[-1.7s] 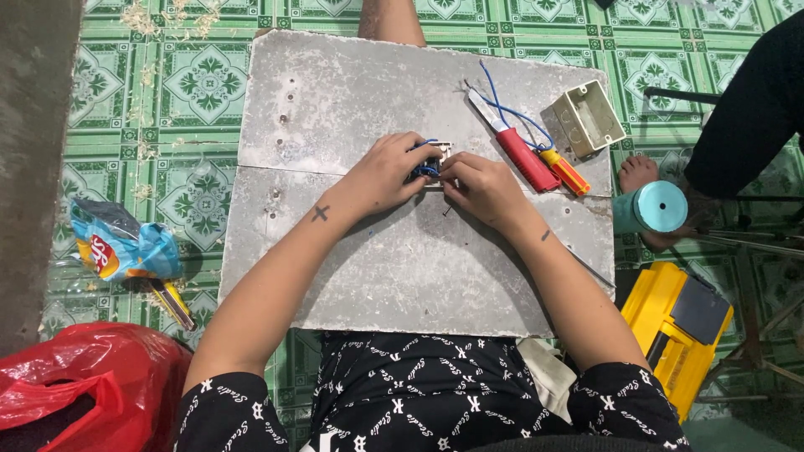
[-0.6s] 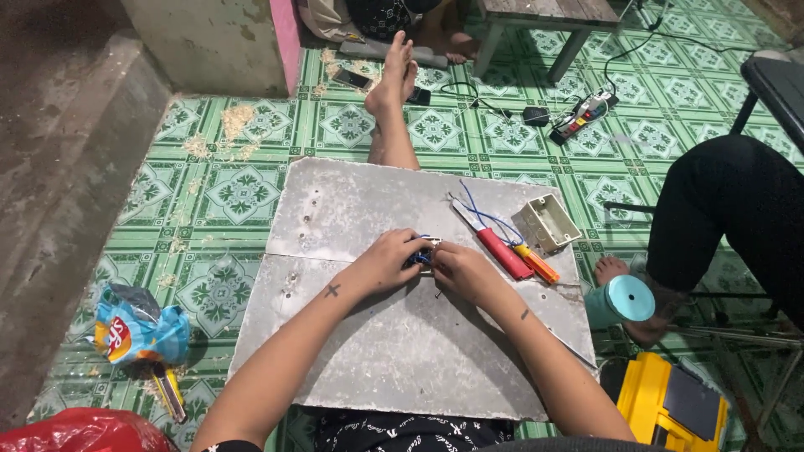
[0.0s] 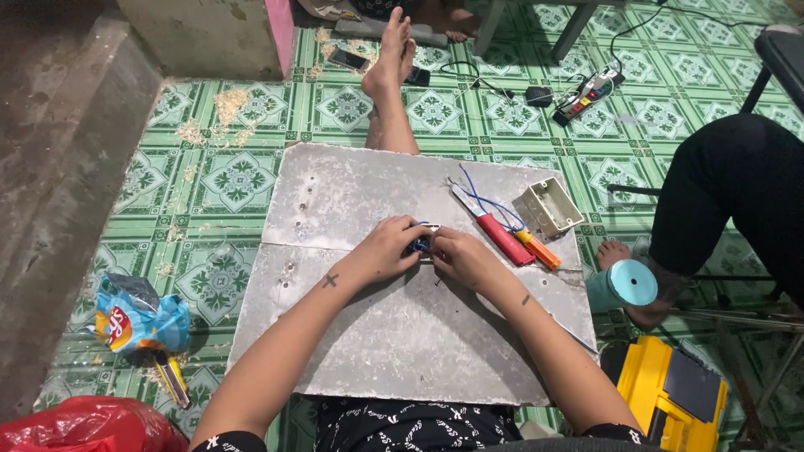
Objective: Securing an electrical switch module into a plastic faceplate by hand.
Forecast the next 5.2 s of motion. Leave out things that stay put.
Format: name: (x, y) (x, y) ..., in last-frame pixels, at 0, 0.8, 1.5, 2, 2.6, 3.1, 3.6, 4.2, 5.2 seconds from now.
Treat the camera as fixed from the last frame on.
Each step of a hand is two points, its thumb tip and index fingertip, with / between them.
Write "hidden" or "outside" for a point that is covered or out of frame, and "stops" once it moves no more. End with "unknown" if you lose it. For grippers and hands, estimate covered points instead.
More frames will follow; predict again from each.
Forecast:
thin metal screwdriver shaft: (535, 293) (535, 293) (535, 293) (535, 293) (535, 293) (536, 302) (523, 269) (505, 225) (462, 246)
right hand: (436, 263)/(439, 256) (442, 257)/(438, 252) (480, 238)/(474, 229) (509, 224)/(504, 217) (540, 262)/(538, 255) (544, 319)/(543, 317) (519, 289)/(517, 278) (501, 232)/(498, 215) (463, 258)/(461, 248)

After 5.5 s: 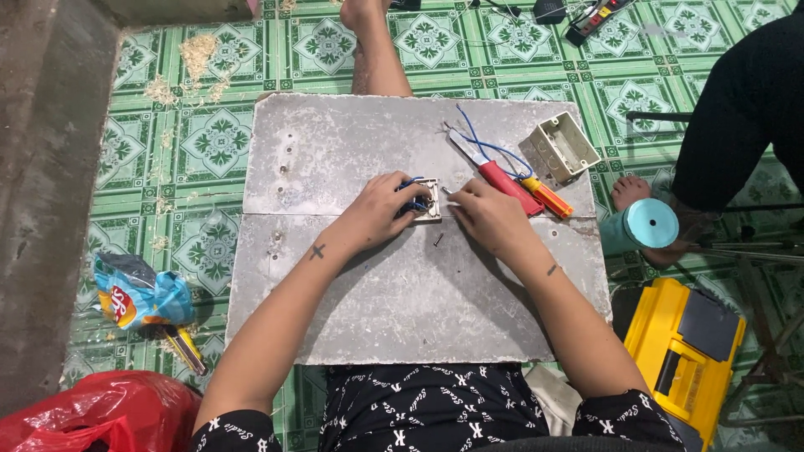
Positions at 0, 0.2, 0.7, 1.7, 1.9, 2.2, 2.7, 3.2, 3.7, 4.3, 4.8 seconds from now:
thin metal screwdriver shaft: (452, 196) (459, 192) (474, 182) stops
right hand: (458, 215)/(454, 203) (447, 217)/(442, 206) (436, 214)/(438, 206) (437, 205)/(437, 202) (437, 206)/(436, 200) (440, 214)/(440, 208) (439, 217)/(434, 203) (444, 222)/(439, 209) (443, 222)/(439, 212) stops

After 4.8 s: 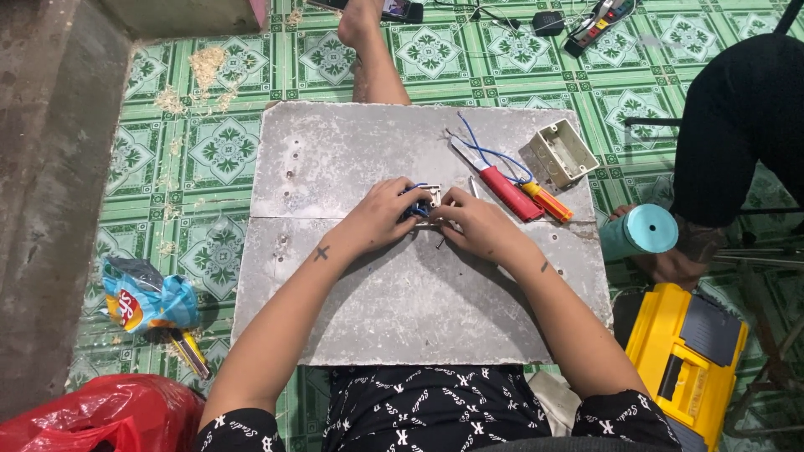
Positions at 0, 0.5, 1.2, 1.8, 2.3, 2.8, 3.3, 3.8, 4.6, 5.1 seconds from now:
right hand: (445, 230)/(438, 221) (447, 224)/(440, 214) (449, 225)/(441, 215) (447, 225)/(444, 216) (448, 224)/(442, 210) (448, 225)/(442, 212) (444, 220)/(440, 210) (440, 215)/(439, 207) (443, 213)/(443, 206) (443, 204)/(441, 206)

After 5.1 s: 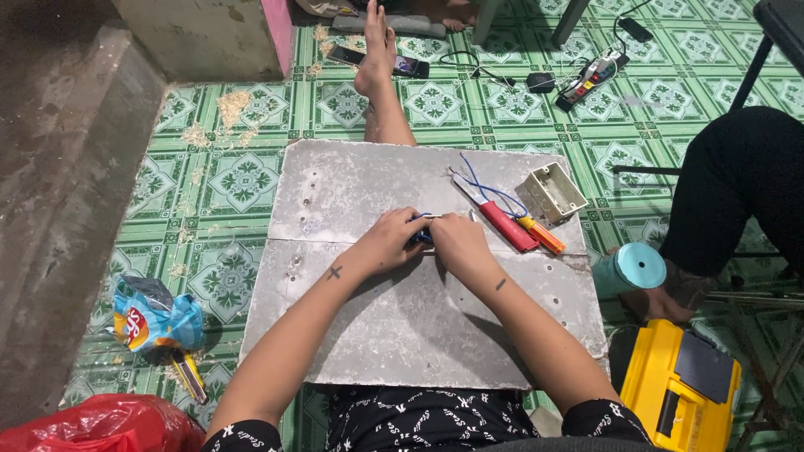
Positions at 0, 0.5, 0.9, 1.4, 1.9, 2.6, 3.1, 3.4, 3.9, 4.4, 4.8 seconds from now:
white switch faceplate with module and blue wires: (425, 232) (424, 230) (424, 230) (422, 231) (421, 229) (423, 231) (444, 213) (450, 213) (415, 220) (405, 222) (405, 223)
left hand: (422, 247)/(428, 227) (420, 245)/(426, 225) (419, 245)/(426, 225) (419, 244)/(426, 225) (418, 246)/(424, 226) (423, 255)/(429, 224) (440, 219)/(445, 216) (445, 219)/(445, 220) (411, 243)/(423, 213) (406, 245)/(413, 217) (405, 246)/(413, 218)
right hand: (444, 234)/(442, 237) (443, 237)/(441, 235) (444, 235)/(444, 235) (441, 245)/(443, 240) (438, 238)/(443, 236) (465, 239)/(462, 234) (496, 253)/(490, 246) (496, 255)/(490, 247) (471, 246)/(469, 237) (435, 249)/(432, 240) (430, 254)/(422, 252)

